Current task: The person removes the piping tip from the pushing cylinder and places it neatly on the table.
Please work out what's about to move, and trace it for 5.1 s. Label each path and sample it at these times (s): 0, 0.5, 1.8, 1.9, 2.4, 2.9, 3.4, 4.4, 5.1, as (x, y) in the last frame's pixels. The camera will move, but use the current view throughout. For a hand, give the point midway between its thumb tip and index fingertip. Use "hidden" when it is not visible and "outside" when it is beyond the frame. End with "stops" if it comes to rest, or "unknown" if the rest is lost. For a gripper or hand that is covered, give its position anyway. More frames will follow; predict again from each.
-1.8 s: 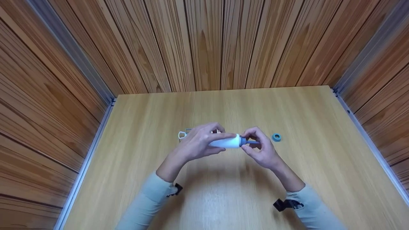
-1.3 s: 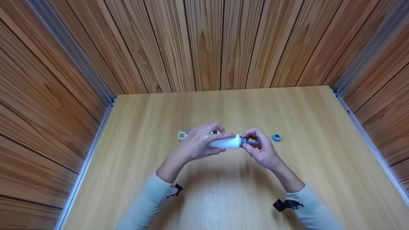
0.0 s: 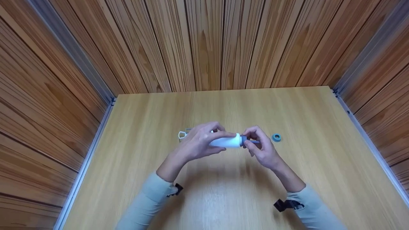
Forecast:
right hand: (247, 139) (247, 140) (247, 141) (248, 140) (248, 141) (248, 141) (248, 139) (250, 141) (256, 139)

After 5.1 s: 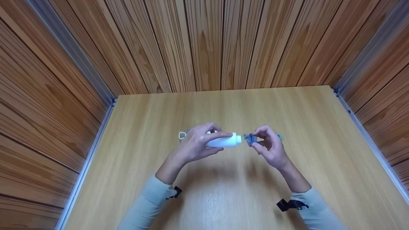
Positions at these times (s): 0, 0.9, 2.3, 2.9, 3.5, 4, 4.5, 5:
white piping cylinder with gray collar: (214, 140) (202, 147) (204, 153) stops
gray piping tip: (259, 142) (268, 142) (265, 144) (264, 143) (265, 143) (265, 144) (260, 145) (255, 145)
gray screw ring: (252, 140) (261, 140) (258, 141) (258, 142) (258, 142) (258, 142) (253, 143) (248, 143)
left hand: (230, 143) (215, 149) (214, 154) (215, 154) (214, 153) (215, 147) (217, 145) (222, 144)
right hand: (256, 139) (266, 140) (263, 142) (263, 142) (263, 142) (262, 140) (256, 143) (250, 144)

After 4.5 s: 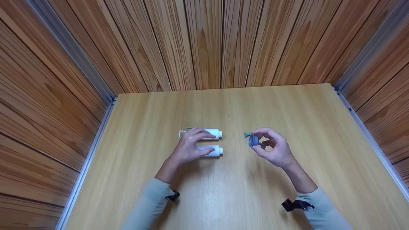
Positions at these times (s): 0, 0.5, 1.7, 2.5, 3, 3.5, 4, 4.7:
gray piping tip: (260, 144) (255, 144) (247, 146) (245, 147) (244, 146) (237, 141) stops
gray screw ring: (253, 141) (248, 142) (240, 144) (238, 145) (237, 143) (231, 139) stops
left hand: (217, 144) (222, 143) (238, 145) (240, 146) (239, 144) (233, 141) stops
right hand: (257, 141) (251, 142) (242, 145) (241, 146) (242, 145) (249, 144) stops

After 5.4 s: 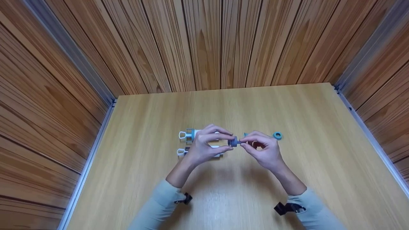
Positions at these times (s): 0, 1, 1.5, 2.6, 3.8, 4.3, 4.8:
gray piping tip: (236, 142) (234, 140) (235, 142) (234, 142) (231, 143) (236, 144) (248, 145)
gray screw ring: (234, 141) (233, 140) (237, 141) (241, 141) (251, 141) (262, 142) (278, 142)
left hand: (236, 144) (235, 142) (238, 143) (236, 143) (231, 145) (237, 146) (250, 147)
right hand: (244, 144) (246, 140) (242, 141) (246, 141) (257, 142) (268, 144) (283, 143)

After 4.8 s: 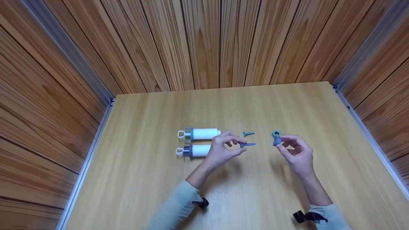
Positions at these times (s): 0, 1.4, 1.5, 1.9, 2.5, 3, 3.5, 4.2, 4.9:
gray piping tip: (247, 144) (257, 145) (257, 146) (253, 148) stops
gray screw ring: (277, 141) (283, 140) (283, 141) (280, 144) (278, 147) stops
left hand: (249, 146) (259, 146) (259, 147) (257, 149) (253, 150) (253, 151) (253, 151) (255, 145) (229, 140)
right hand: (282, 142) (288, 142) (287, 142) (284, 145) (282, 147) (283, 147) (282, 148) (282, 141) (288, 135)

